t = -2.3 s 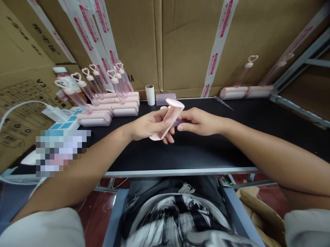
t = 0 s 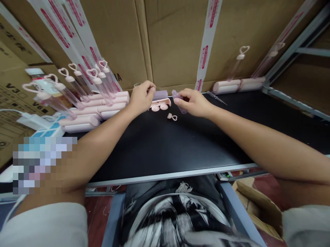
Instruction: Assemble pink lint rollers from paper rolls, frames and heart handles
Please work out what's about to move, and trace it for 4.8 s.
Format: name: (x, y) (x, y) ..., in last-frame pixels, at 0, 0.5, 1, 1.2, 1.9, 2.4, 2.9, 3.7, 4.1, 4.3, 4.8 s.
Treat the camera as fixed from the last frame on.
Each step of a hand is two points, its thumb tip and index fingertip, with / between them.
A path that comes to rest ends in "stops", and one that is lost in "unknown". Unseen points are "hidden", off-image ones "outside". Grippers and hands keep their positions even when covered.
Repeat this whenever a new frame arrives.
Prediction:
clear purple handle tube: (179, 102) (149, 85) (150, 91) (150, 93) (152, 95) stops
pink heart cap: (172, 117) (172, 117) (170, 112) (168, 101) (165, 102) (170, 103) hidden hidden hidden hidden hidden
pink roller frame: (227, 84) (227, 84) (227, 84) (227, 84) (227, 84) (227, 84) (219, 85) (204, 86) (238, 68) (227, 76) (196, 86)
clear purple handle tube: (235, 69) (235, 69) (235, 69) (235, 69) (235, 69) (235, 69) (232, 70) (227, 72) (263, 64) (249, 69) (216, 84)
pink heart cap: (243, 52) (243, 52) (243, 52) (243, 52) (243, 52) (243, 52) (243, 52) (244, 59) (286, 57) (268, 61) (242, 77)
translucent purple roller cover: (226, 89) (226, 89) (226, 89) (226, 89) (226, 89) (226, 89) (215, 91) (195, 94) (192, 82) (188, 94) (188, 94)
white paper roll: hidden hidden hidden hidden hidden hidden hidden hidden (226, 74) (216, 80) (186, 88)
left hand: (153, 90)/(156, 90) (155, 95)/(155, 80) unknown
right hand: (171, 100)/(179, 104) (156, 92)/(161, 96) (170, 115)/(170, 114) (167, 104)/(167, 104) (162, 103)/(161, 101) (175, 101)/(169, 103) (216, 75)/(211, 73) (210, 76)/(212, 86) (244, 57)/(241, 73) (236, 61)/(232, 76) (226, 64)/(204, 89)

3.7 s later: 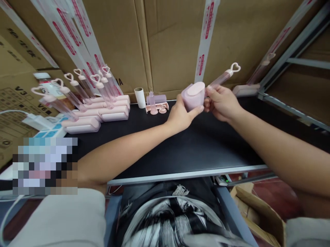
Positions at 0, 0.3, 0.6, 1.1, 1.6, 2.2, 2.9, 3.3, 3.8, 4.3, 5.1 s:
pink roller frame: (199, 92) (231, 76) (221, 83) (192, 92) (170, 106) (162, 111) (172, 138) (170, 136) (170, 134) (171, 130) (165, 132)
clear purple handle tube: (219, 81) (253, 73) (240, 77) (208, 91) (188, 103) (182, 110) (191, 143) (188, 143) (188, 143) (188, 138) (180, 144)
pink heart cap: (234, 69) (273, 68) (257, 71) (233, 85) (210, 97) (206, 110) hidden hidden (200, 113) stops
translucent purple roller cover: (191, 99) (189, 88) (185, 99) stops
white paper roll: hidden (224, 81) (216, 86) (198, 92) (165, 111) (154, 114) (173, 124) (168, 121) (169, 120) (167, 116) (154, 109)
left hand: (201, 109)/(190, 92) (188, 96)/(186, 84) (183, 103)/(186, 92) (200, 92)/(189, 81) (179, 104)/(165, 97) (169, 108)/(159, 102) (185, 134)/(180, 120) (184, 129)/(179, 117) (186, 126)/(180, 116) (186, 118)/(177, 108) (152, 88)/(153, 93)
right hand: (204, 84)/(207, 92) (236, 67)/(234, 80) (228, 70)/(226, 83) (217, 74)/(199, 95) (204, 96)/(196, 100) (196, 118)/(203, 116) (179, 126)/(172, 119) (177, 125)/(174, 116) (177, 124)/(178, 113) (172, 118)/(175, 109) (170, 122)/(167, 117)

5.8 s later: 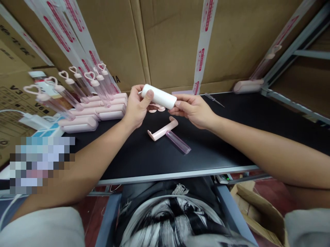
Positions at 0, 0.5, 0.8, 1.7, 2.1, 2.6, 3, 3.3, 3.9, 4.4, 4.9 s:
pink roller frame: (163, 130) (163, 130) (163, 130) (163, 130) (163, 130) (163, 130) (163, 113) (166, 123) (121, 82) (188, 84) (192, 102)
clear purple handle tube: (178, 142) (178, 142) (178, 142) (178, 142) (178, 142) (178, 142) (172, 118) (177, 121) (209, 73) (171, 120) (177, 120)
white paper roll: (159, 97) (162, 98) (156, 91) (208, 73) (202, 88) stops
pink round end cap: (175, 104) (182, 97) (182, 113) stops
pink round end cap: (142, 92) (144, 97) (138, 93) (172, 97) (175, 112) stops
left hand: (154, 87)/(147, 88) (160, 100)/(142, 93) (152, 91)/(137, 92) (179, 95)/(176, 99) (192, 98)/(185, 98) (174, 110)/(170, 113) (173, 116)/(159, 116) (170, 106)/(172, 116) (141, 79)/(138, 86) (180, 88)/(180, 89) (183, 100)/(184, 100)
right hand: (171, 105)/(169, 100) (179, 98)/(179, 92) (183, 115)/(182, 113) (207, 70)/(213, 62) (198, 85)/(202, 78) (202, 81)/(203, 76) (171, 127)/(174, 126) (172, 125)/(168, 123) (198, 87)/(202, 85) (176, 120)/(172, 116) (185, 122)/(177, 120)

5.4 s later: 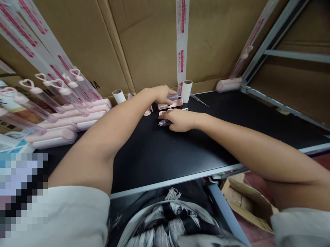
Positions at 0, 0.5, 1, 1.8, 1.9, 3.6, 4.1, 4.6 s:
clear purple handle tube: (164, 123) (164, 119) (182, 79) (168, 91) (166, 93) (160, 98) stops
pink roller frame: (229, 82) (229, 82) (229, 82) (229, 82) (229, 82) hidden (229, 82) (157, 91)
clear purple handle tube: (238, 67) (238, 67) (238, 67) (238, 67) (238, 67) hidden (257, 57) (171, 77)
pink heart cap: (247, 51) (247, 51) (247, 51) (247, 51) (247, 51) hidden (280, 38) (191, 67)
translucent purple roller cover: (229, 87) (229, 87) (229, 87) (229, 87) (229, 87) hidden (224, 88) (136, 112)
left hand: (173, 105)/(176, 94) (165, 108)/(172, 93) (164, 107)/(172, 96) (169, 103)/(168, 89) (169, 103)/(167, 92) (165, 105)/(166, 87) (157, 142)/(159, 136) (152, 125)/(146, 112)
right hand: (171, 126)/(160, 122) (171, 123)/(161, 120) (170, 87)/(174, 94) (186, 115)/(187, 112) (182, 110)/(184, 110) unknown

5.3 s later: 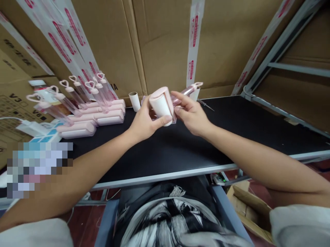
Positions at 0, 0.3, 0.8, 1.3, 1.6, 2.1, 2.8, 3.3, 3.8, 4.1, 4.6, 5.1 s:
pink roller frame: (170, 104) (138, 111) (135, 111) (121, 105) (129, 111) (143, 123) (157, 150) (158, 150) (157, 149) (158, 146) stops
clear purple handle tube: (184, 94) (159, 105) (158, 109) (146, 95) (151, 106) (166, 126) (176, 157) (173, 166) (170, 169) (172, 161) (172, 162) (176, 158)
pink heart cap: (197, 85) (179, 99) (184, 103) (191, 108) (183, 125) (181, 131) stops
white paper roll: (161, 108) (132, 114) (131, 113) (116, 108) (125, 112) (139, 120) (162, 130) (161, 133) (157, 133) (157, 131) (157, 133) (155, 130)
left hand: (170, 117)/(158, 101) (148, 113)/(138, 105) (147, 112)/(137, 103) (127, 102)/(124, 99) (136, 109)/(133, 104) (156, 123)/(149, 109) (174, 140)/(165, 122) (172, 141)/(164, 128) (167, 137)/(169, 125) (167, 132)/(166, 123) (166, 133)/(168, 124) (163, 123)/(160, 117)
right hand: (171, 108)/(167, 94) (183, 95)/(182, 87) (178, 105)/(176, 103) (185, 112)/(191, 109) (181, 132)/(185, 128) (183, 130)/(176, 127) (165, 138)/(166, 123) (171, 136)/(168, 127) (171, 133)/(172, 124) (169, 130)/(170, 123) (169, 130)/(169, 124) (169, 128)/(167, 124)

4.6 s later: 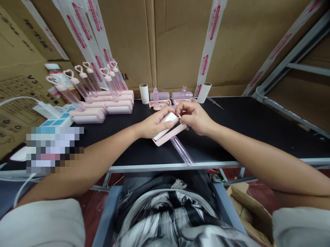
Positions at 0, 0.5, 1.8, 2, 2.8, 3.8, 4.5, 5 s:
pink roller frame: (171, 134) (170, 134) (141, 134) stops
clear purple handle tube: (182, 151) (185, 148) (158, 127) stops
white paper roll: (167, 123) (164, 121) (166, 107) (165, 111) (163, 109) (155, 96) (178, 99) (196, 97)
pink round end cap: hidden hidden (182, 111) (180, 115) (178, 115) (176, 126) stops
pink round end cap: hidden hidden hidden hidden hidden (136, 96) (159, 105) (161, 112)
left hand: (177, 124)/(177, 117) (174, 114)/(170, 110) (166, 96)/(152, 99) (166, 101)/(157, 104) (161, 97)/(149, 101) (149, 88)/(138, 91) (175, 98)/(159, 102) (171, 116)/(166, 112)
right hand: (179, 121)/(180, 116) (179, 121)/(177, 116) (176, 113)/(170, 108) (175, 116)/(169, 110) (173, 116)/(168, 111) (176, 128)/(176, 128) (182, 98)/(182, 86) (192, 95)/(198, 87)

